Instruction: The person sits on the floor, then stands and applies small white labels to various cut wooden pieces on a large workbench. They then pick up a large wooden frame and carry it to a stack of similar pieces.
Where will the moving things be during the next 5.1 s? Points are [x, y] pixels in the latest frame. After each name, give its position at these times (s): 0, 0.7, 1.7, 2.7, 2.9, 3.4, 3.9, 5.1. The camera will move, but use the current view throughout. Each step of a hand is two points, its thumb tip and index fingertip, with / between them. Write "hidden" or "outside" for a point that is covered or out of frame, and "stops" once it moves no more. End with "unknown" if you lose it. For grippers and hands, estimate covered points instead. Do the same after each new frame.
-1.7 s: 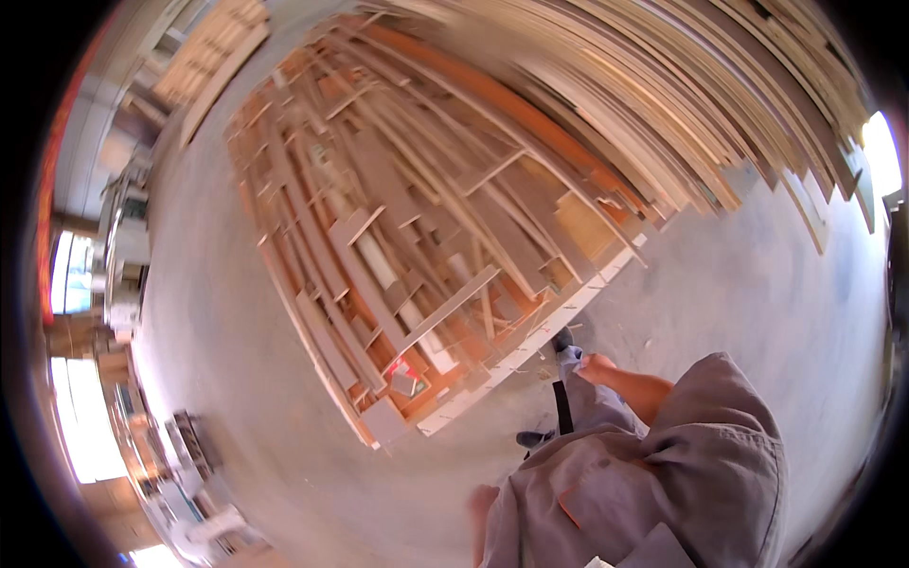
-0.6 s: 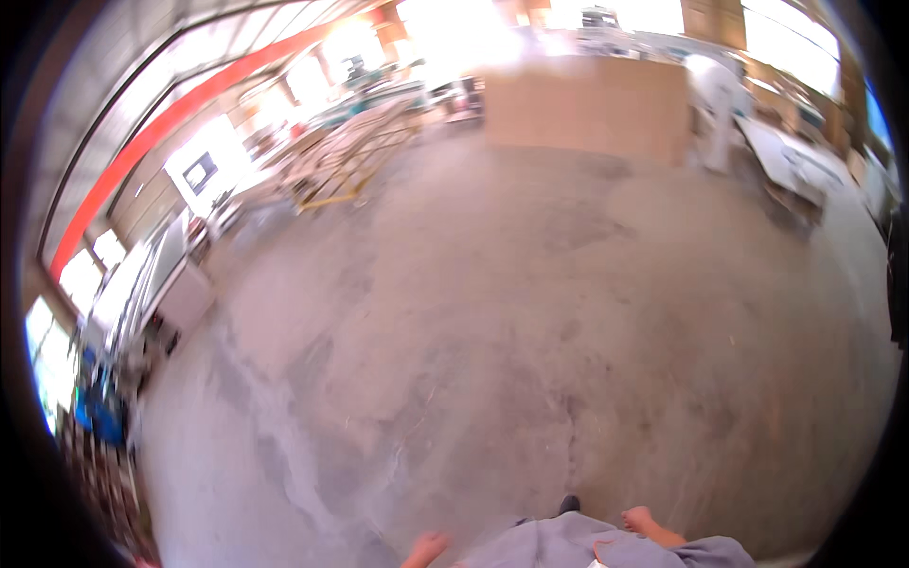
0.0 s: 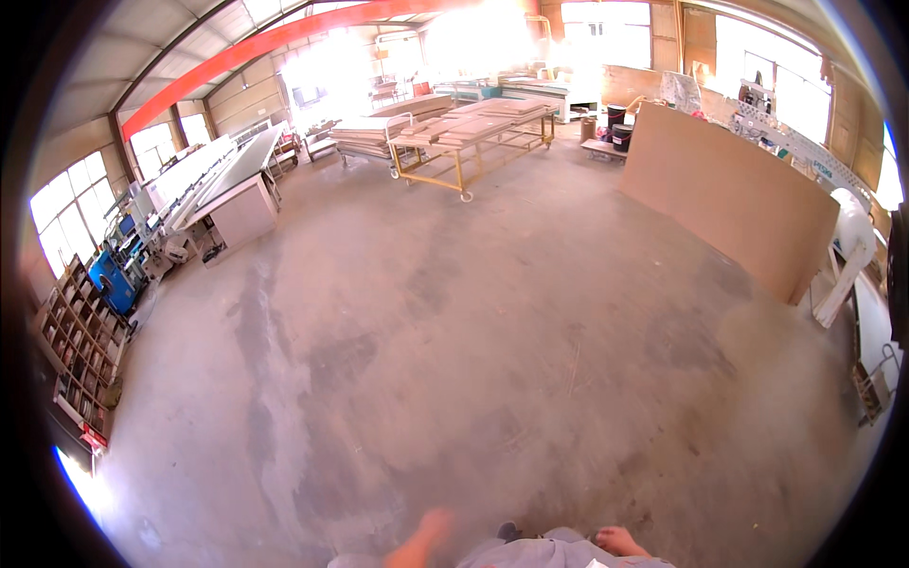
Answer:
left hand: [453, 522]/[451, 518] [475, 393]/[473, 398] [535, 236]/[531, 241] [551, 176]/[549, 180] [547, 173]/[545, 177] [556, 120]/[554, 122] [554, 126]/[552, 128] [548, 106]/[546, 109]
right hand: [604, 532]/[602, 535] [600, 339]/[598, 341] [618, 233]/[620, 234] [614, 164]/[614, 165] [607, 140]/[606, 140] [602, 158]/[602, 159] [594, 118]/[594, 120] [573, 106]/[573, 107]

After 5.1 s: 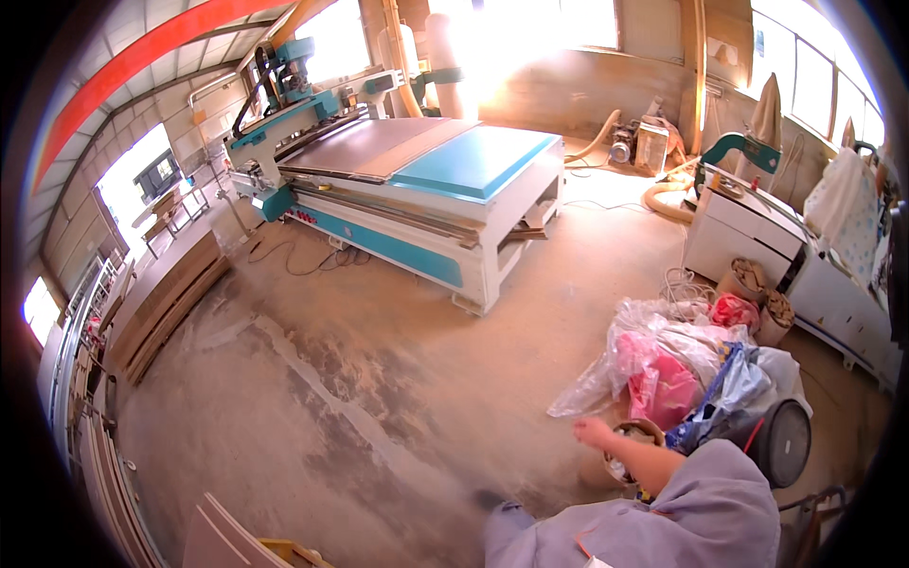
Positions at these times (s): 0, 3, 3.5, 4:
right hand: [574, 433]/[573, 431] [246, 219]/[248, 220] [249, 228]/[250, 229] [235, 205]/[236, 206]

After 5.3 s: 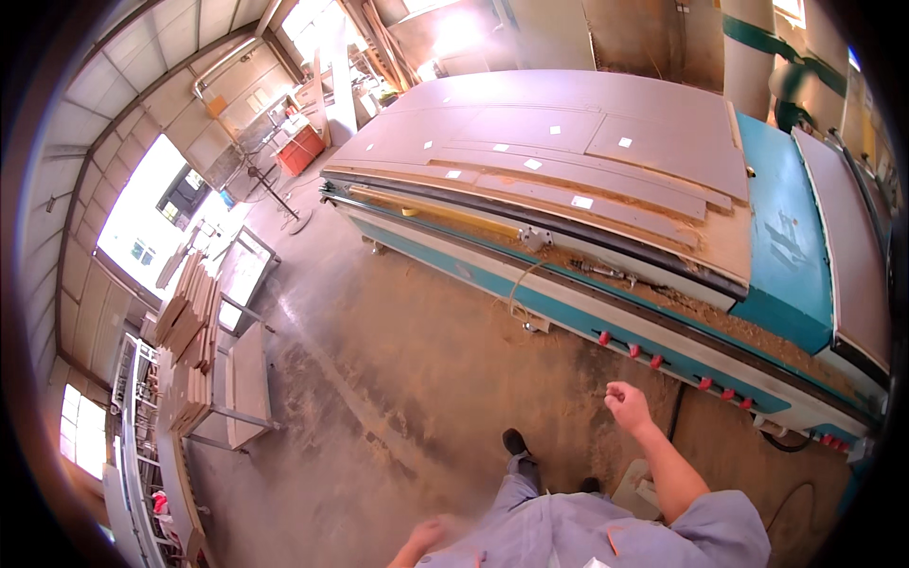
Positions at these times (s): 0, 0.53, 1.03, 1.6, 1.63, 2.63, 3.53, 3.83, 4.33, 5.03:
narrow grey wooden strip: [582, 204] [582, 204] [570, 202] [584, 211] [583, 213] [420, 199] [433, 169] [440, 176] [416, 170] [411, 220]
long narrow grey wooden strip: [398, 169] [398, 169] [398, 169] [398, 169] [398, 169] [398, 169] [398, 169] [374, 163] [358, 155] [370, 217]
left hand: [447, 527]/[447, 526] [404, 417]/[408, 419] [427, 401]/[429, 404] [414, 338]/[415, 342] [415, 343]/[416, 346] [400, 193]/[412, 193] [406, 235]/[411, 240] [406, 242]/[412, 248] [398, 207]/[406, 211] [367, 185]/[378, 187]
right hand: [609, 398]/[611, 387] [577, 238]/[585, 217] [589, 210]/[592, 194] [609, 227]/[609, 204] [610, 228]/[611, 205] [446, 212]/[450, 193] [448, 180]/[454, 168] [458, 189]/[463, 173] [428, 179]/[438, 168] [456, 205]/[467, 192]

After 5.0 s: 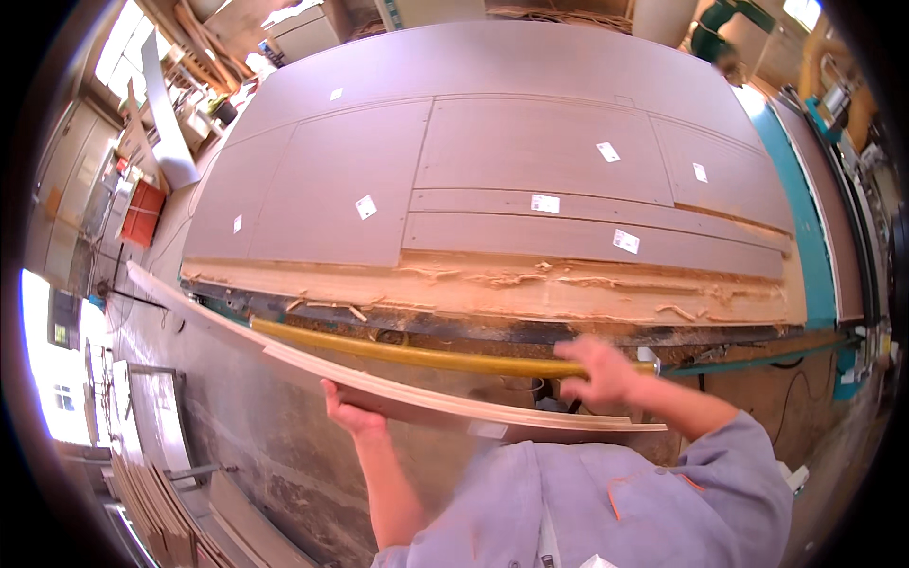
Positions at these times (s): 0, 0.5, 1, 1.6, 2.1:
narrow grey wooden strip: [462, 417] [474, 436] [468, 435] [485, 412] hidden
long narrow grey wooden strip: [320, 378] [307, 411] [318, 433] [311, 375] [215, 365]
wider grey wooden plank: [596, 239] [595, 242] [593, 268] [483, 355] [442, 411]
left hand: [322, 382]/[337, 366] [315, 416]/[331, 401] [322, 425]/[332, 409] [341, 403]/[360, 390] [349, 407]/[364, 390]
right hand: [568, 388]/[563, 348] [639, 272]/[638, 231] [664, 295]/[657, 253] [575, 404]/[563, 348] [526, 445]/[513, 394]

